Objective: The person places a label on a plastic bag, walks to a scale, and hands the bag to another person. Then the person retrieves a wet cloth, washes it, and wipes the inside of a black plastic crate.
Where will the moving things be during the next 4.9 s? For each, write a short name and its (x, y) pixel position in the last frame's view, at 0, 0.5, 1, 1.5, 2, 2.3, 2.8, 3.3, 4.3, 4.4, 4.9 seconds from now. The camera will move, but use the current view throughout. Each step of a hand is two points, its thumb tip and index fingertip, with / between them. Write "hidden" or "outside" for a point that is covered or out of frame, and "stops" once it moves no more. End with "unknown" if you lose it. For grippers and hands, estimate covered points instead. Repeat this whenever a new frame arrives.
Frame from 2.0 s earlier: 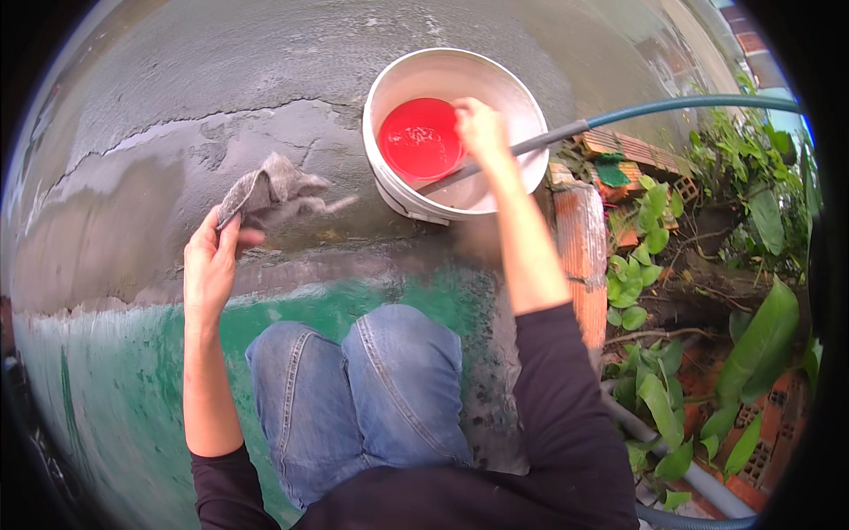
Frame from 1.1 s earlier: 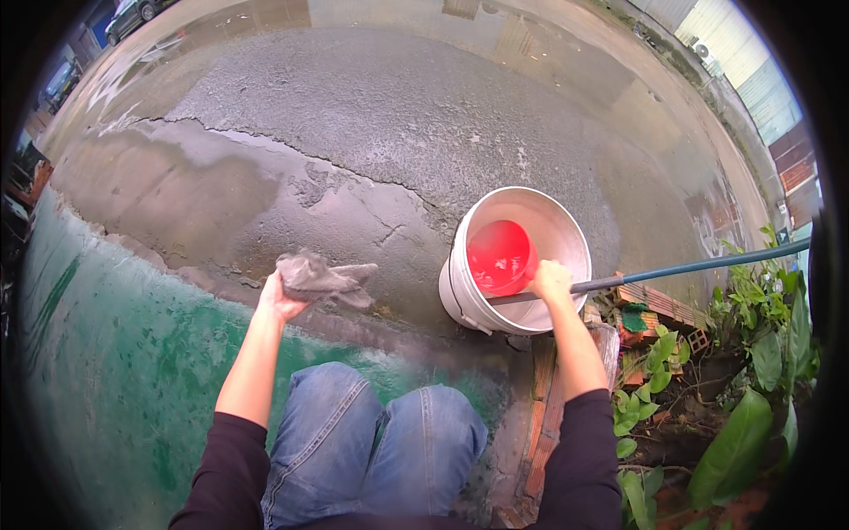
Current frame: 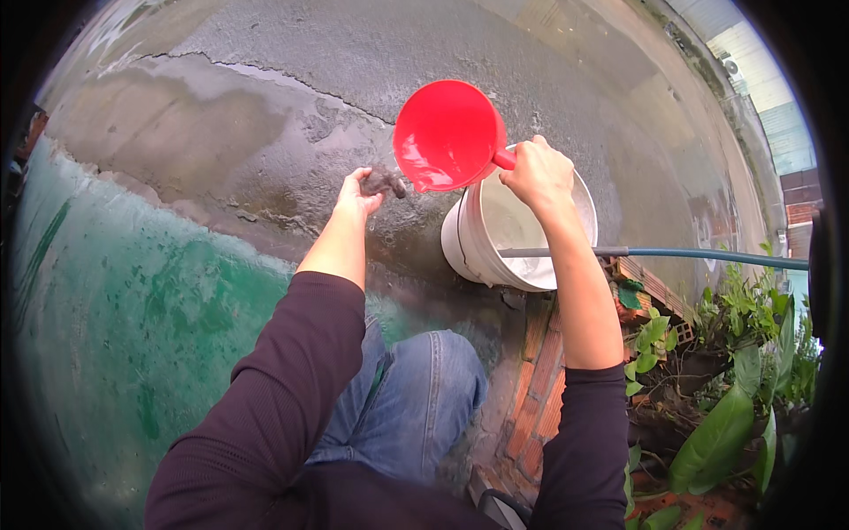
grey cloth: (382, 183) (391, 193) (388, 207) (400, 184) (389, 184) (401, 194) (386, 177) (390, 173) (407, 171) (404, 170) (407, 182)
red plastic water scoop: (448, 135) (439, 133) (547, 153) (498, 213) (545, 177) (517, 161) (453, 138) (444, 134) (445, 111) (440, 112) (548, 198)
left hand: (360, 166)/(370, 169) (379, 174)/(390, 178) (373, 174)/(388, 179) (408, 177)/(390, 172) (386, 149)/(391, 154) (381, 153)/(395, 163) (387, 156)/(391, 157) (375, 145)/(388, 151) (395, 151)/(402, 157) (397, 154)/(404, 159) (403, 160)/(406, 162)
right hand: (512, 172)/(521, 160) (499, 167)/(509, 155) (590, 195)/(597, 203) (512, 230)/(518, 229) (577, 243)/(590, 237) (562, 226)/(582, 217) (508, 196)/(529, 179) (499, 190)/(521, 173) (510, 162)/(523, 152) (512, 161)/(520, 156) (576, 228)/(587, 235)

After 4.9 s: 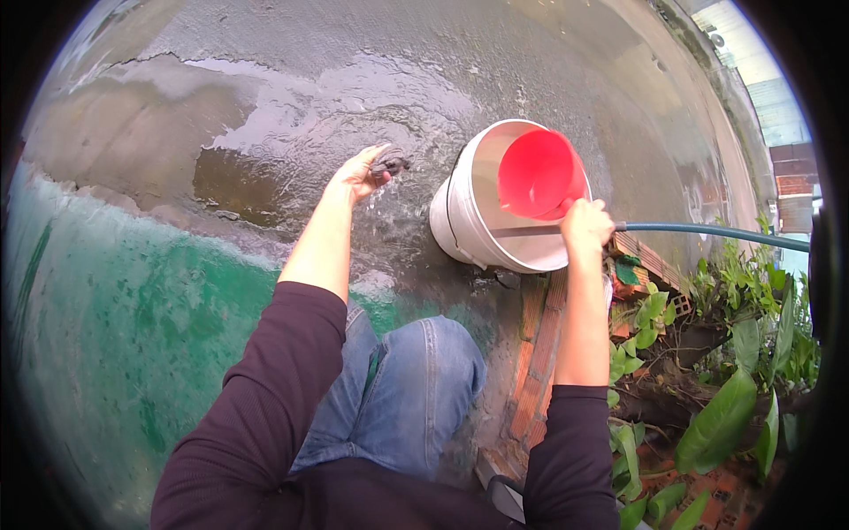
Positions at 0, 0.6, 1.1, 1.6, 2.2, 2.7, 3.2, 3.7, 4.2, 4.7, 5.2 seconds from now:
grey cloth: (390, 166) (350, 100) outside hidden hidden hidden hidden hidden hidden hidden hidden
red plastic water scoop: (540, 175) (511, 184) stops
left hand: (385, 143)/(388, 145) (351, 56)/(361, 69) outside unknown
right hand: (571, 205)/(582, 211) (558, 220)/(572, 222) (599, 485)/(598, 477) (520, 522)/(513, 523) outside outside outside (548, 489)/(542, 492) (543, 488)/(538, 494) outside outside

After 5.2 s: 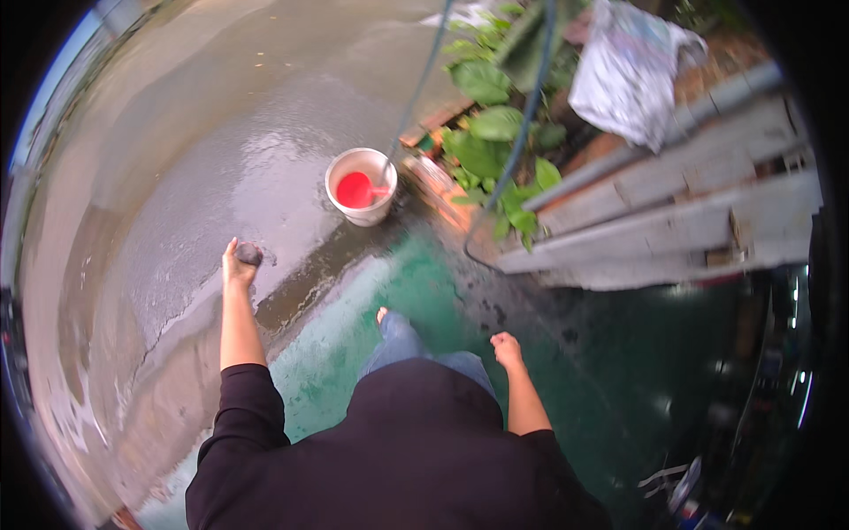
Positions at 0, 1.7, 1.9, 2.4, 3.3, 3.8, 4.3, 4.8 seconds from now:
grey cloth: (249, 254) hidden hidden outside outside outside outside outside
left hand: (233, 238)/(241, 243) (430, 398)/(426, 385) (487, 470)/(481, 463) outside outside outside outside outside
right hand: (493, 336)/(495, 339) (412, 517)/(409, 517) outside outside outside outside outside outside

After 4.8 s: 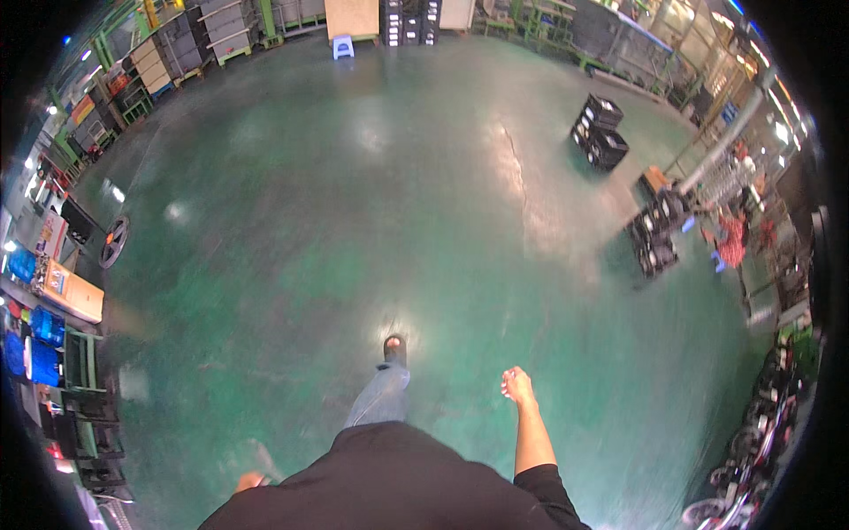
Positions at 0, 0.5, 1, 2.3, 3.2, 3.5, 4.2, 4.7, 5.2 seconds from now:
grey cloth: (359, 285) (418, 137) hidden (443, 35) (446, 25) hidden hidden hidden hidden
left hand: (272, 470)/(270, 469) (423, 134)/(413, 138) (400, 148)/(396, 151) (444, 33)/(444, 36) (454, 24)/(452, 26) (468, 27)/(468, 30) (483, 18)/(484, 20) (479, 21)/(481, 22) (477, 22)/(478, 24)
right hand: (507, 374)/(506, 384) (514, 287)/(513, 293) (512, 103)/(511, 102) (472, 28)/(473, 32) (468, 21)/(471, 23) (480, 16)/(481, 18) (484, 9)/(485, 9) (486, 11)/(488, 15) (485, 19)/(487, 20)

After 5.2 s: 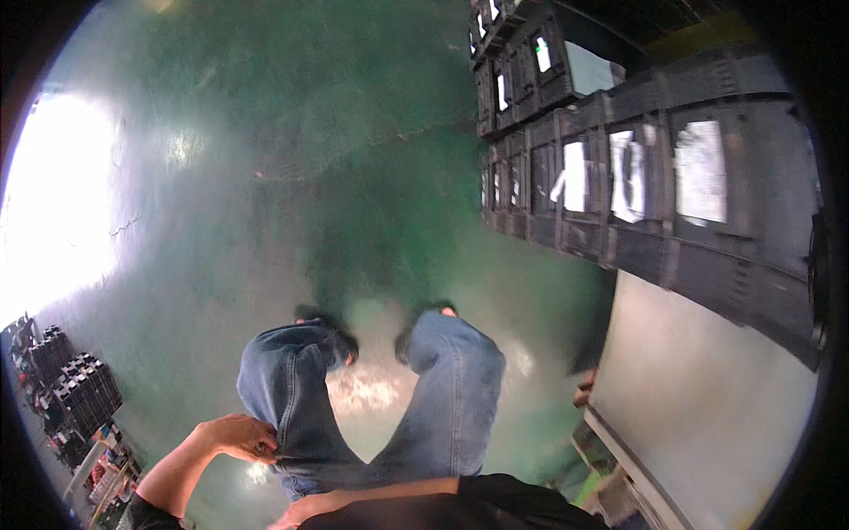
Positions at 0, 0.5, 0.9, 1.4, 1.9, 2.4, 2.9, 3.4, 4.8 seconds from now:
grey cloth: hidden (368, 221) (462, 204) (612, 185) outside (181, 192) hidden hidden hidden
black plastic crate: (783, 212) (783, 212) (783, 212) (797, 208) (606, 29) (279, 15) (365, 145) (348, 166) (432, 235)
stack of two black plastic crates: (670, 185) (670, 185) (670, 185) (707, 210) (709, 145) (320, 113) (373, 211) (373, 219) (361, 142)
white printed paper sheet: hidden hidden hidden hidden hidden hidden (359, 151) (343, 172) hidden
left hand: (274, 465)/(269, 453) (375, 228)/(387, 216) (500, 176)/(501, 190) (681, 187)/(651, 174) unknown
right hand: (298, 522)/(295, 517) (452, 266)/(458, 255) (711, 291)/(709, 279) (765, 279)/(758, 244) unknown

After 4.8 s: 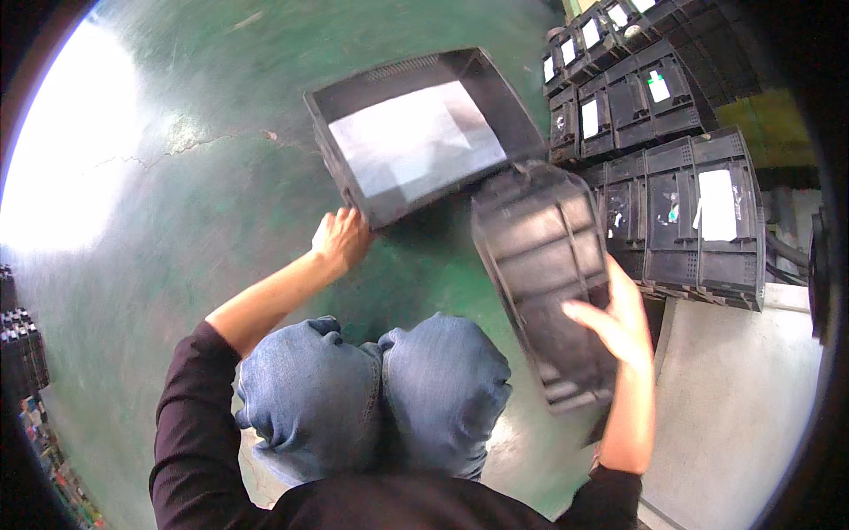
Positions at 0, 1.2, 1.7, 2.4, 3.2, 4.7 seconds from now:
grey cloth: hidden (296, 228) (325, 226) (334, 230) (303, 246) (284, 176)
black plastic crate: (547, 285) (422, 187) (435, 211) (439, 211) (438, 207) (503, 189)
stack of two black plastic crates: (422, 138) (437, 69) stops
white printed paper sheet: hidden (414, 202) (448, 214) (429, 209) (528, 320) (528, 320)
left hand: (375, 232)/(358, 223) (310, 236)/(301, 224) (345, 237)/(326, 224) (358, 237)/(335, 229) (301, 220)/(310, 214) (260, 142)/(288, 127)
right hand: (565, 304)/(579, 247) (488, 293)/(487, 266) (536, 266)/(536, 258) (468, 190)/(468, 181) (489, 281)/(502, 253) (576, 242)/(554, 237)

